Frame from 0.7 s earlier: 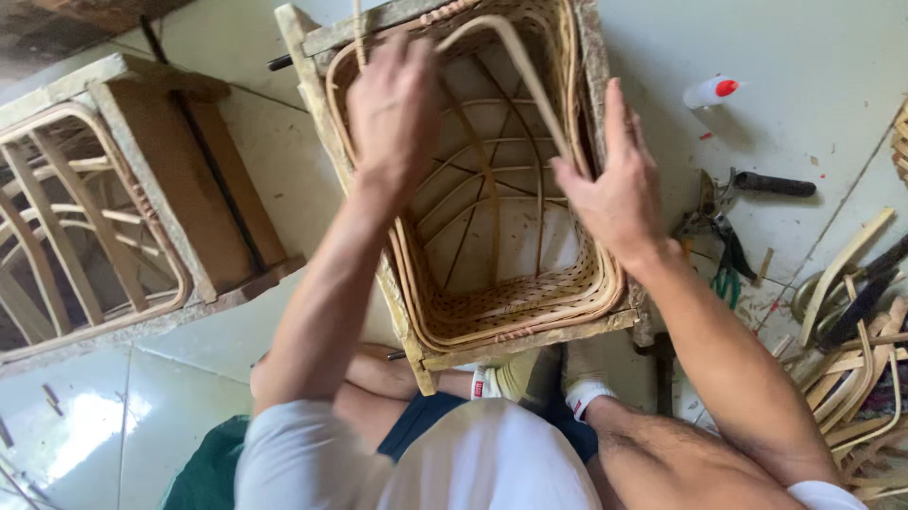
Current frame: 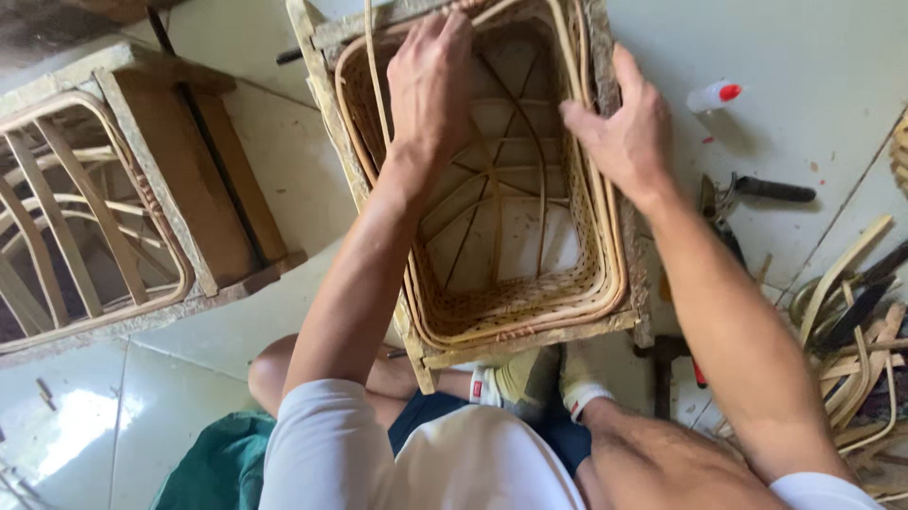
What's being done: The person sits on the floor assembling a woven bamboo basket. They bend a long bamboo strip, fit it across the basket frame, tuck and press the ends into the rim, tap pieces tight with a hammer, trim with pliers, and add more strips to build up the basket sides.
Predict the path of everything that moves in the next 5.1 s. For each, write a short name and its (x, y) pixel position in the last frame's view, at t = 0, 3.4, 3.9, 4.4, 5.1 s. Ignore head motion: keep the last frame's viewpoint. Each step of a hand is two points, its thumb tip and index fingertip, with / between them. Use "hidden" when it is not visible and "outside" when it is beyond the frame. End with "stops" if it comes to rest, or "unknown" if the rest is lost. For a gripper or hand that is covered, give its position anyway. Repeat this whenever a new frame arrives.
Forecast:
long bent bamboo strip: (565, 57) hidden (572, 25) (563, 13) (559, 64)

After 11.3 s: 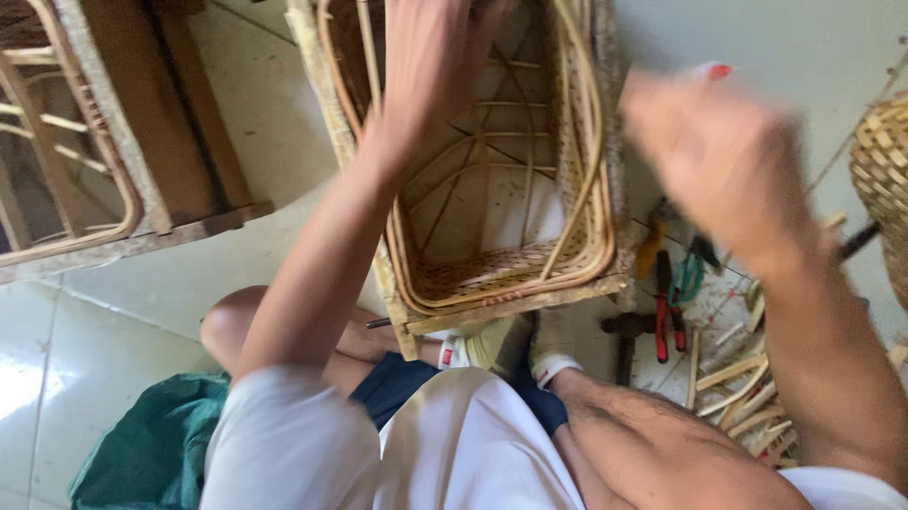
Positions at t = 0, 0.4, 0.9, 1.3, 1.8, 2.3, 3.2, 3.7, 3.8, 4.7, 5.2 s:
long bent bamboo strip: (589, 85) (590, 116) (593, 99) (602, 95) (582, 42) (564, 13) outside (574, 22) (587, 36) (595, 64) outside
left hand: (495, 25)/outside (510, 317)/(495, 270) (413, 111)/(339, 52) (378, 133)/(351, 62) (373, 145)/(345, 65) (380, 148)/(340, 77) (359, 77)/(302, 31) (362, 69)/(306, 30) (361, 65)/(310, 34) (360, 64)/(332, 64) (361, 72)/(301, 26)
right hand: (647, 113)/(638, 107) (590, 308)/(571, 260) (477, 316)/(465, 279) (443, 306)/(440, 291) (446, 283)/(426, 241) outside unknown

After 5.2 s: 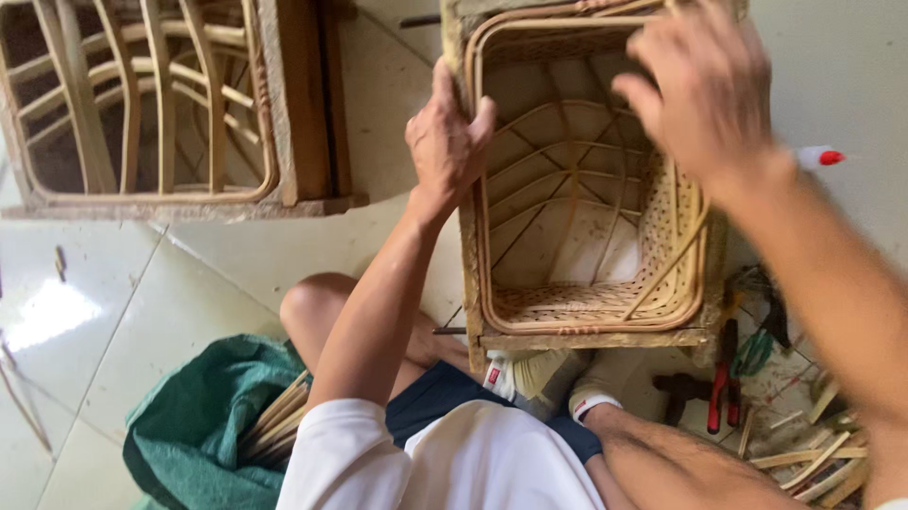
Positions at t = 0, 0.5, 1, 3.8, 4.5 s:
long bent bamboo strip: (603, 23) (577, 32) (571, 29) (646, 138) (609, 153)
left hand: (485, 100)/(444, 50) (482, 80)/(427, 37) (477, 64)/(449, 47) (513, 41)/(533, 37) (510, 17)/(499, 35)
right hand: (611, 91)/(632, 62) (630, 10)/(639, 23) (631, 16)/(635, 26) outside (721, 362)/(752, 356)

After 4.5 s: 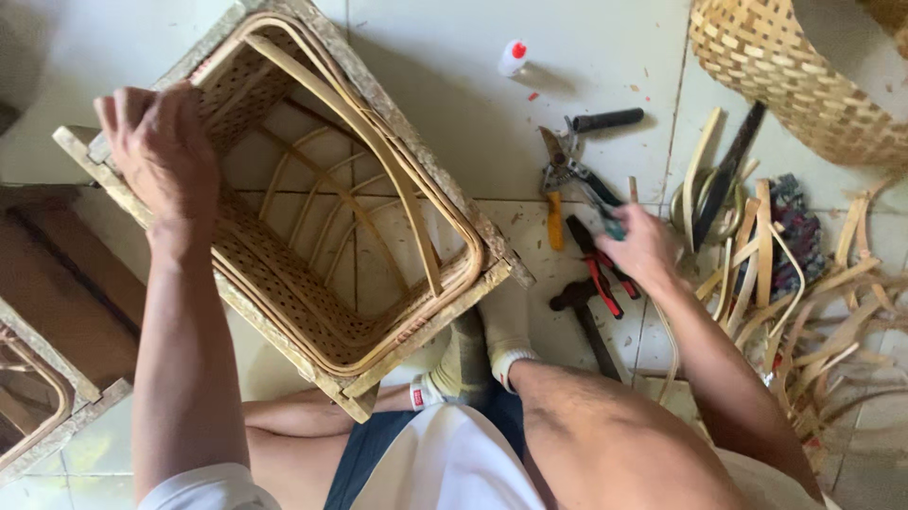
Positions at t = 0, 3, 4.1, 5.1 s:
long bent bamboo strip: (372, 142) (360, 83) (375, 91) (364, 80)
yellow-handled pruning shears: (559, 173) (310, 117) (615, 71) (622, 79)
teal-handled scissors: (611, 222) (652, 188) stops
left hand: (180, 101)/(193, 118) (212, 99)/(209, 67) (229, 77)/(232, 63) (224, 80)/(223, 61)
right hand: (602, 237)/(625, 214) (296, 149)/(308, 146) (575, 63)/(624, 8) outside/(424, 24)

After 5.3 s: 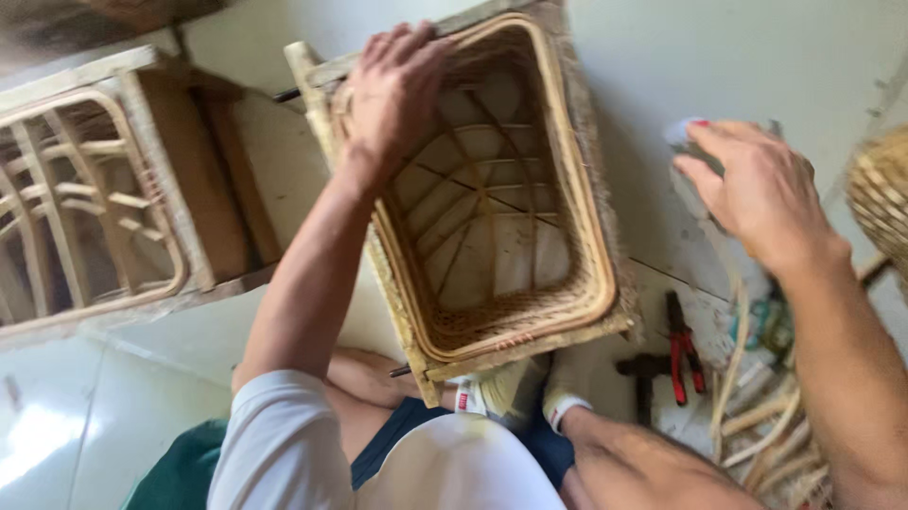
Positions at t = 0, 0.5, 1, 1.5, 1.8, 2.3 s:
long bent bamboo strip: (553, 85) (527, 36) (510, 39) (509, 38) (506, 37) (505, 48)
left hand: (437, 59)/(448, 42) (434, 76)/(447, 52) (446, 100)/(453, 81) (446, 103)/(450, 87) (457, 101)/(448, 90) (456, 106)/(448, 97)
right hand: (665, 154)/(669, 133) (467, 42)/(452, 63) (474, 60)/(471, 65) (475, 57)/(468, 63) (473, 55)/(471, 65) (541, 43)/(539, 41)

